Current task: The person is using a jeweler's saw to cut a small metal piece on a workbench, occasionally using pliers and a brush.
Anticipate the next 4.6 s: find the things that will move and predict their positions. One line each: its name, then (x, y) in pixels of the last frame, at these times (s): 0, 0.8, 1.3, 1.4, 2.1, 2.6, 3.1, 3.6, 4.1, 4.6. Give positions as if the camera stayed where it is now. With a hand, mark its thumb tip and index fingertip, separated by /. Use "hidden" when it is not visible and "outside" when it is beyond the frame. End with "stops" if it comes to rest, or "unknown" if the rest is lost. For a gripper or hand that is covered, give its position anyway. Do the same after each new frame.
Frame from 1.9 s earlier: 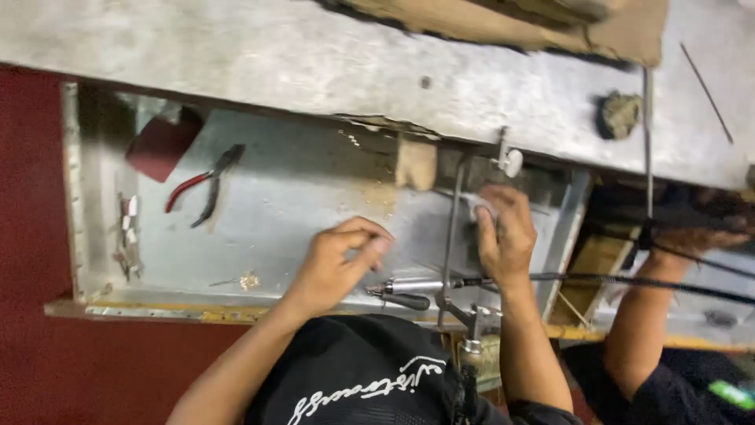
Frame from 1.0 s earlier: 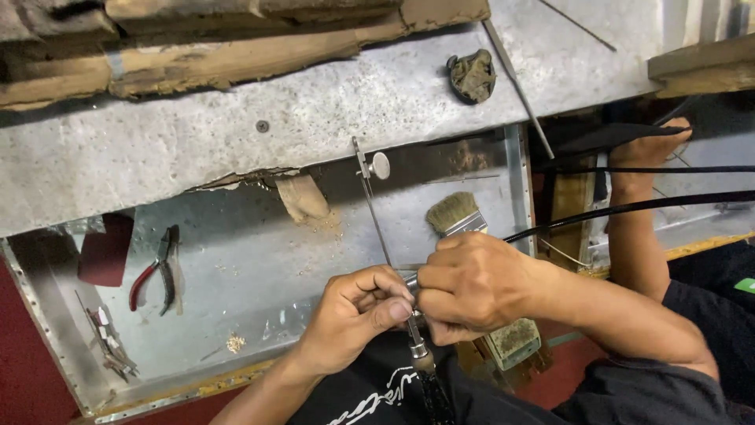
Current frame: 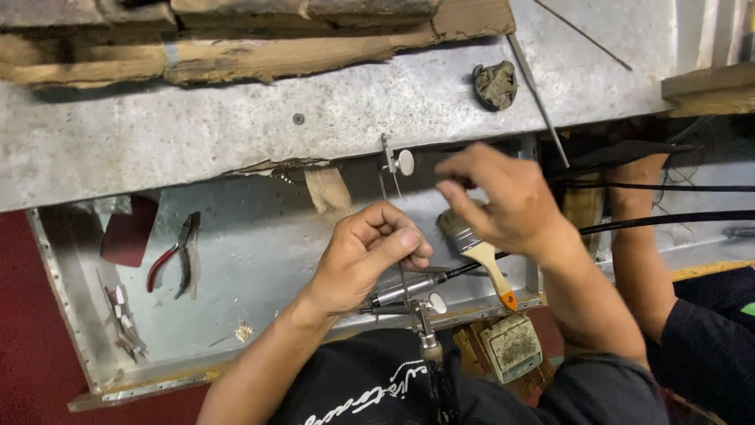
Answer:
jeweler's saw: (403, 272) (422, 304) (413, 267) stops
bundle of thin saw blades: (583, 34) (583, 34) (583, 34) (583, 34) (585, 32) (478, 132) (342, 258) (321, 249) (334, 281) (345, 275)
left hand: (415, 234)/(416, 235) (471, 293)/(465, 288) (404, 245)/(403, 242) (371, 158)/(362, 168) (303, 55)/(293, 72) (365, 280)/(362, 234) (297, 247)/(312, 237) (283, 245)/(297, 232) (328, 271)/(331, 251) (350, 284)/(355, 268)
right hand: (442, 185)/(438, 173) (445, 221)/(468, 227) (433, 175)/(441, 178) (453, 178)/(454, 162) (601, 38)/(613, 30) (450, 254)/(455, 256) (389, 272)/(377, 272) (380, 286)/(376, 282) (389, 264)/(383, 261) (378, 256)/(363, 248)

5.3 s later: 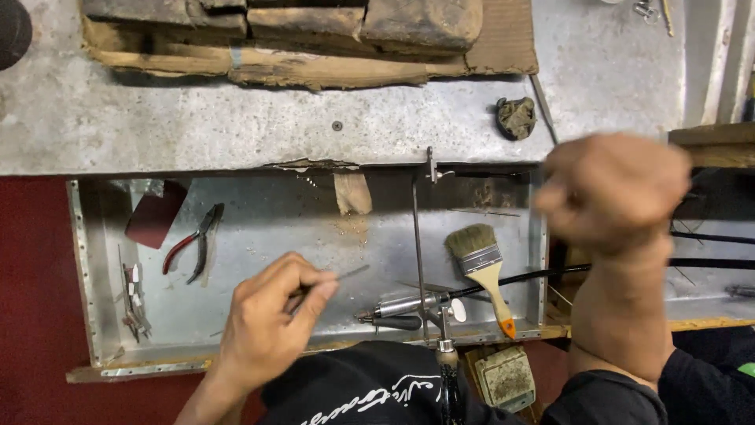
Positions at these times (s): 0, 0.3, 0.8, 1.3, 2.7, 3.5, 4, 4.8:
bundle of thin saw blades: (321, 287) (312, 282) (323, 280) (359, 288) (365, 291) (363, 286) stops
left hand: (334, 288)/(330, 289) (331, 278)/(331, 268) (335, 278)/(335, 270) (376, 289)/(372, 275) (383, 292)/(381, 282) (381, 282)/(381, 276) (377, 276)/(379, 270) (377, 274)/(382, 269)
right hand: (555, 177)/(554, 182) (621, 99)/(616, 99) (657, 186)/(669, 208) (431, 251)/(430, 244) (397, 269)/(390, 262) (396, 267)/(397, 262) (391, 267)/(395, 250) (386, 272)/(386, 255)

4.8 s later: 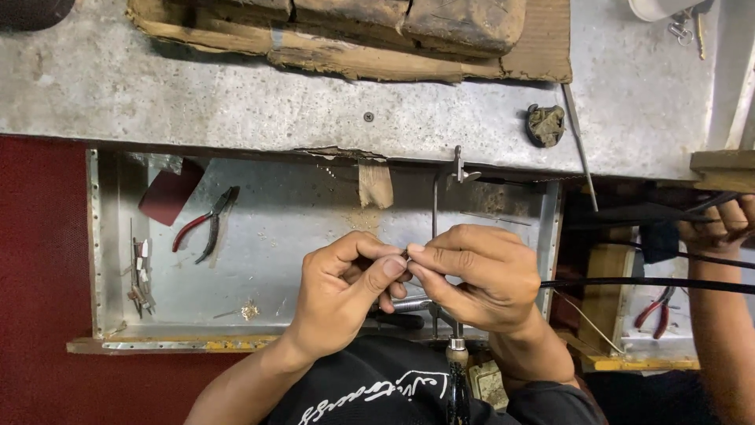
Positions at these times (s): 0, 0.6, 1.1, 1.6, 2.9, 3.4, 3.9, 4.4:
bundle of thin saw blades: (387, 272) (273, 229) (311, 246) (305, 247) (541, 222) (643, 124) stops
single fine saw blade: hidden hidden hidden hidden hidden hidden (440, 274) (451, 253)
left hand: (398, 266)/(402, 262) (197, 189)/(229, 187) (419, 265)/(400, 205) (402, 257)/(402, 243) (465, 293)/(474, 234) (434, 274)/(439, 236) (425, 289)/(433, 290) (438, 301)/(447, 295)
right hand: (409, 265)/(410, 248) (375, 289)/(379, 269) (413, 248)/(416, 244) (421, 247)/(428, 243) (550, 196)/(541, 203) (535, 225)/(527, 228) (446, 260)/(436, 257) (450, 247)/(448, 264)

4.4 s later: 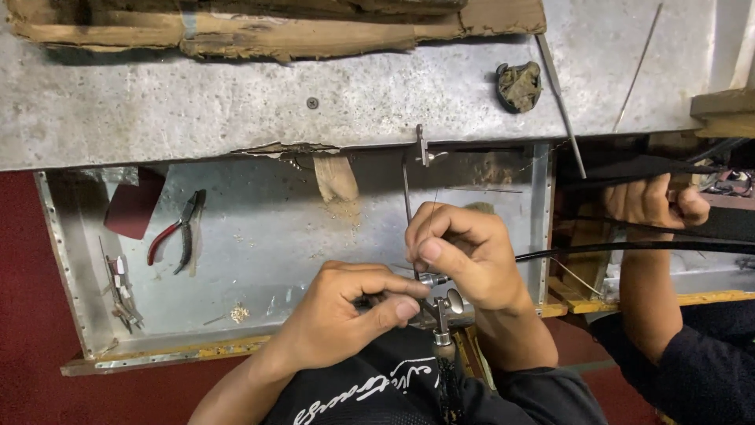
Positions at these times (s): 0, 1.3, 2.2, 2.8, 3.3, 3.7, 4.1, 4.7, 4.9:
jeweler's saw: (415, 254) (415, 254) (415, 254) (415, 254) (415, 254) (415, 254) (415, 254) (417, 252) (439, 255)
single fine saw blade: (425, 248) (415, 270) (416, 262) (413, 246) (429, 227) (415, 252) (429, 283) (433, 234) (458, 245)
left hand: (415, 303)/(427, 292) (412, 303)/(405, 316) (403, 281)/(381, 301) (399, 296)/(378, 315) (408, 292)/(396, 309) (402, 292)/(388, 310) (425, 294)/(419, 290) (430, 204)/(435, 209) (449, 201)/(454, 208)
right hand: (421, 245)/(423, 260) (419, 243)/(404, 253) (424, 255)/(411, 245) (408, 268)/(404, 256) (427, 273)/(413, 251) (412, 272)/(404, 253) (438, 269)/(441, 278) (442, 325)/(416, 293) (469, 342)/(438, 303)

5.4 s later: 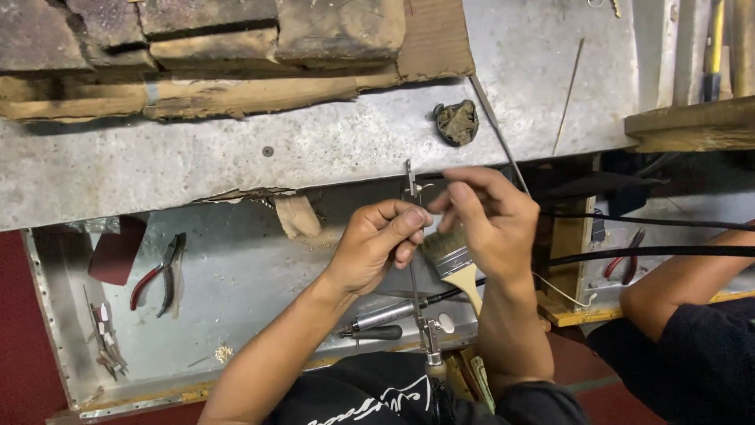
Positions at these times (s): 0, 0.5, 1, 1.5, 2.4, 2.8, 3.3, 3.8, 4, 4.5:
single fine saw blade: (422, 242) (420, 248) (421, 252) (420, 256) (420, 257) (419, 256) (419, 255) (418, 257) (418, 254) (421, 249)
left hand: (417, 210)/(425, 219) (406, 213)/(414, 222) (411, 211)/(420, 220) (411, 208)/(420, 216) (409, 206)/(418, 215) (409, 206)/(420, 215) (409, 205)/(419, 216) (409, 204)/(419, 215) (418, 233)/(424, 245) (432, 295)/(433, 303)
right hand: (453, 184)/(444, 172) (437, 191)/(437, 180) (434, 191)/(434, 180) (434, 191)/(435, 178) (430, 180)/(426, 186) (432, 188)/(433, 177) (424, 184)/(426, 175) (429, 174)/(447, 158) (428, 175)/(451, 158) (443, 308)/(439, 320)

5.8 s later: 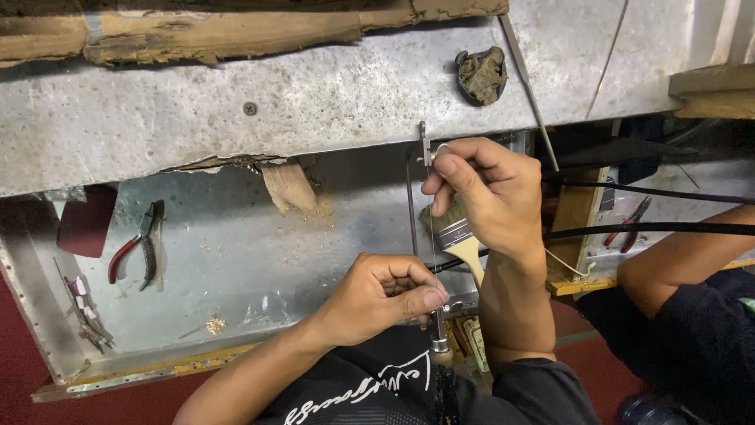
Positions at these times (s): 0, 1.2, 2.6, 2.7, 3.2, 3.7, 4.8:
jeweler's saw: (419, 250) (424, 249) (419, 246) (418, 244) (416, 243) (416, 245) (388, 272)
single fine saw blade: (432, 236) (431, 239) (431, 233) (429, 232) (429, 231) (430, 231) (346, 299)
left hand: (442, 296)/(443, 296) (445, 315)/(444, 296) (433, 295)/(438, 295) (433, 294)/(438, 294) (433, 303)/(435, 292) (435, 314)/(440, 289) (336, 415)/(325, 283)
right hand: (444, 158)/(434, 163) (442, 146)/(450, 196) (463, 328)/(468, 288) (458, 325)/(468, 294) (454, 303)/(442, 284) (450, 302)/(459, 310) (378, 390)/(365, 377)

